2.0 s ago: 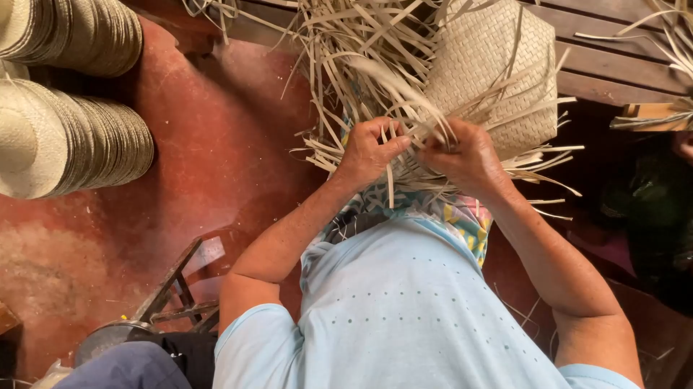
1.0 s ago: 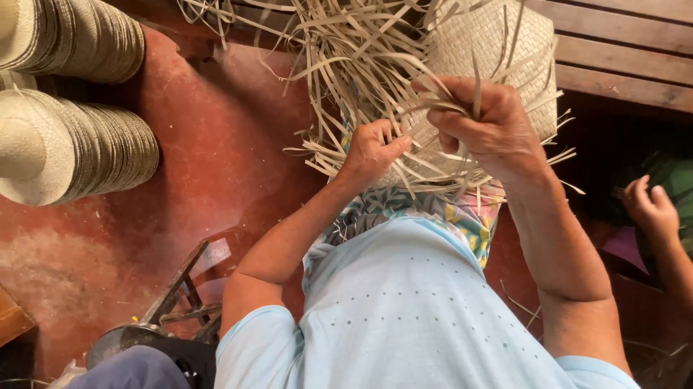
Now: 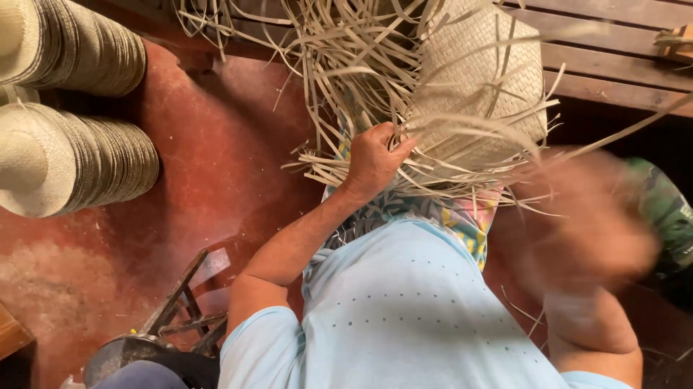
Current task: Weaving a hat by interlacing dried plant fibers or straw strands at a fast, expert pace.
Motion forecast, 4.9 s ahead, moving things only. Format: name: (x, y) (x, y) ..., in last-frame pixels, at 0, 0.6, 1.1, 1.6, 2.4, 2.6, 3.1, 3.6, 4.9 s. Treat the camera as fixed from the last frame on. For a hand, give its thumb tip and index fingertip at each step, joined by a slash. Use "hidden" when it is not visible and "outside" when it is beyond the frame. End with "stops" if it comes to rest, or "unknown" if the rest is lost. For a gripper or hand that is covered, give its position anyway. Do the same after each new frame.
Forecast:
left hand: (416, 141)/(389, 151) (341, 69)/(339, 73) (365, 145)/(375, 151) (397, 141)/(386, 141) (398, 131)/(390, 148) (394, 130)/(386, 147) (353, 136)/(359, 136) (370, 131)/(365, 132) (374, 159)/(371, 152)
right hand: (453, 232)/(437, 215) (418, 185)/(424, 187) (418, 179)/(427, 185) (415, 186)/(424, 186) (406, 133)/(406, 125) (378, 151)/(380, 142) (338, 354)/(324, 345) outside (420, 174)/(417, 165)

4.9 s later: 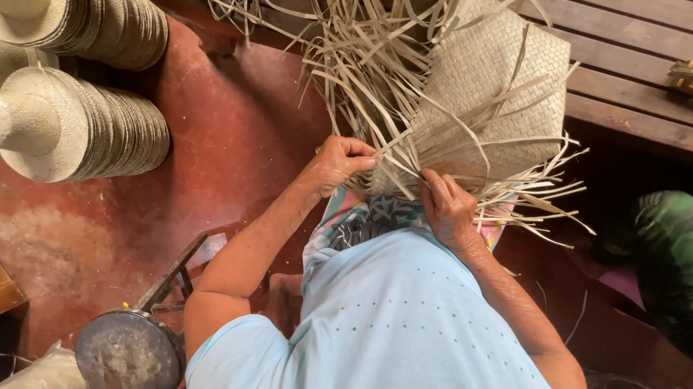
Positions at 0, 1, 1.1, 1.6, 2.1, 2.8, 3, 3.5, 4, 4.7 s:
partly woven straw hat with loose strands: (468, 106) (472, 96) stops
left hand: (380, 161)/(378, 154) (393, 165)/(387, 157) (392, 161)/(387, 156) (388, 155)/(389, 158) (388, 158)/(391, 155) (388, 156)/(390, 158) (385, 155)/(392, 155) (388, 158)/(389, 166) (391, 153)/(391, 164) (392, 153)/(393, 157)
right hand: (424, 182)/(423, 172) (394, 134)/(397, 140) (408, 141)/(412, 145) (435, 128)/(442, 135) (388, 154)/(389, 153) (396, 160)/(391, 152) (393, 148)/(389, 148) (384, 144)/(385, 140) (389, 176)/(387, 170) (408, 186)/(405, 188)

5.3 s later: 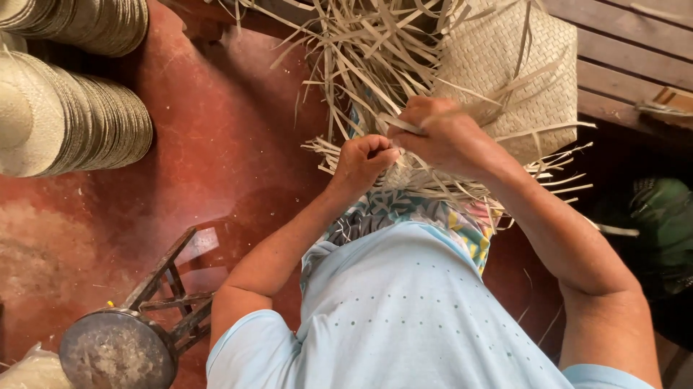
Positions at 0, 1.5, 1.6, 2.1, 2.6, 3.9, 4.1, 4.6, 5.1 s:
left hand: (398, 157)/(394, 164) (399, 143)/(393, 156) (402, 143)/(395, 156) (409, 144)/(394, 161) (411, 153)/(403, 151) (408, 144)/(403, 153) (406, 141)/(388, 161) (415, 145)/(404, 160) (422, 140)/(405, 158)
right hand: (400, 145)/(397, 142) (409, 156)/(416, 150) (425, 147)/(432, 143) (416, 164)/(422, 159) (423, 144)/(416, 141) (407, 144)/(413, 132) (418, 171)/(433, 167) (428, 162)/(446, 169) (437, 146)/(444, 155)

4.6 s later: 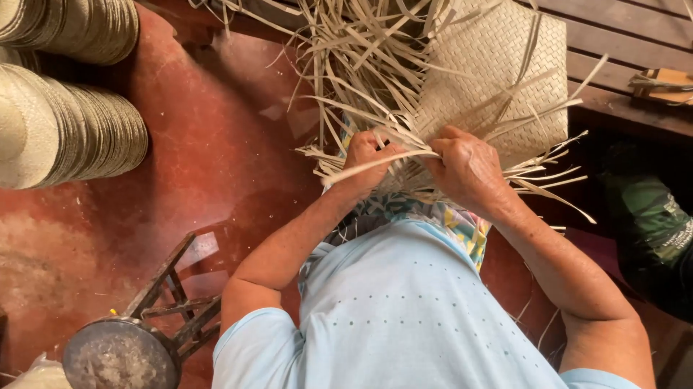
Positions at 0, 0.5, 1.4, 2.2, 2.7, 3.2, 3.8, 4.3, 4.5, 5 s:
left hand: (407, 144)/(397, 159) (414, 140)/(398, 157) (410, 136)/(402, 153) (419, 135)/(391, 154) (377, 90)/(381, 95) (392, 140)/(393, 157) (413, 141)/(401, 140) (410, 127)/(402, 147) (409, 125)/(394, 147) (362, 153)/(352, 151)
right hand: (422, 161)/(440, 166) (429, 145)/(436, 154) (413, 139)/(431, 135) (512, 222)/(493, 171) (426, 186)/(436, 193) (421, 187)/(434, 196) (411, 146)/(411, 137) (409, 132)/(410, 127) (394, 141)/(395, 135) (362, 192)/(338, 186)

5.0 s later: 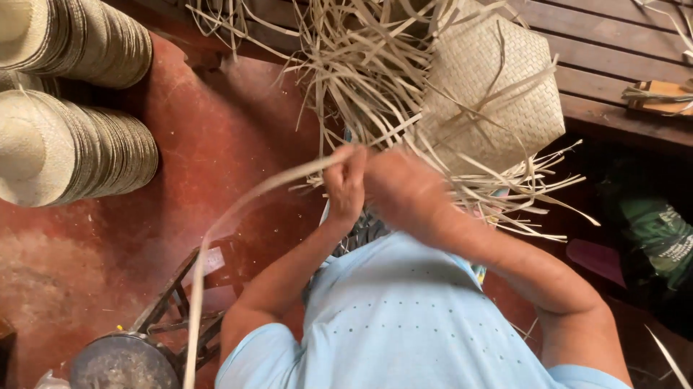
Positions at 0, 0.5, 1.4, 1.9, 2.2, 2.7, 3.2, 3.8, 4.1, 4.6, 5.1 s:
partly woven straw hat with loose strands: (466, 97) (465, 102) (474, 93) (466, 91) (453, 89) (437, 66) (446, 84) (491, 96) (495, 84) (480, 85) (483, 83)
left hand: (370, 155)/(360, 154) (381, 141)/(374, 147) (390, 158)/(390, 164) (392, 160)/(391, 167) (380, 161)/(378, 167) (371, 166)/(370, 172) (378, 162)/(376, 169) (399, 153)/(396, 157) (405, 144)/(402, 148) (397, 145)/(402, 143) (402, 143)/(397, 142)
right hand: (371, 190)/(349, 185) (420, 165)/(425, 165) (604, 330)/(617, 345) (490, 179)/(496, 178) (391, 50)/(433, 35) (360, 46)/(321, 21) outside (594, 30)/(624, 8) (444, 122)/(443, 111) (395, 156)/(398, 157) (423, 121)/(422, 123)

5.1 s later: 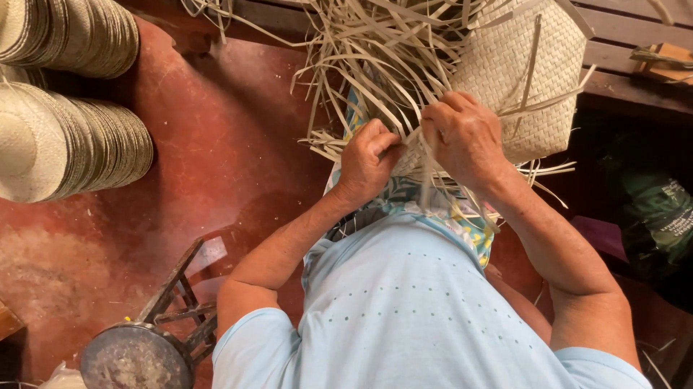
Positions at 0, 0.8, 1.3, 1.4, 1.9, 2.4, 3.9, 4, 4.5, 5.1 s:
right hand: (428, 124)/(427, 126) (446, 115)/(443, 119) (397, 158)/(405, 158) (395, 162)/(403, 160) (410, 164)/(409, 161) (408, 133)/(395, 120) (422, 155)/(427, 146) (425, 157)/(430, 151) (420, 169)/(419, 173) (416, 124)/(409, 112)

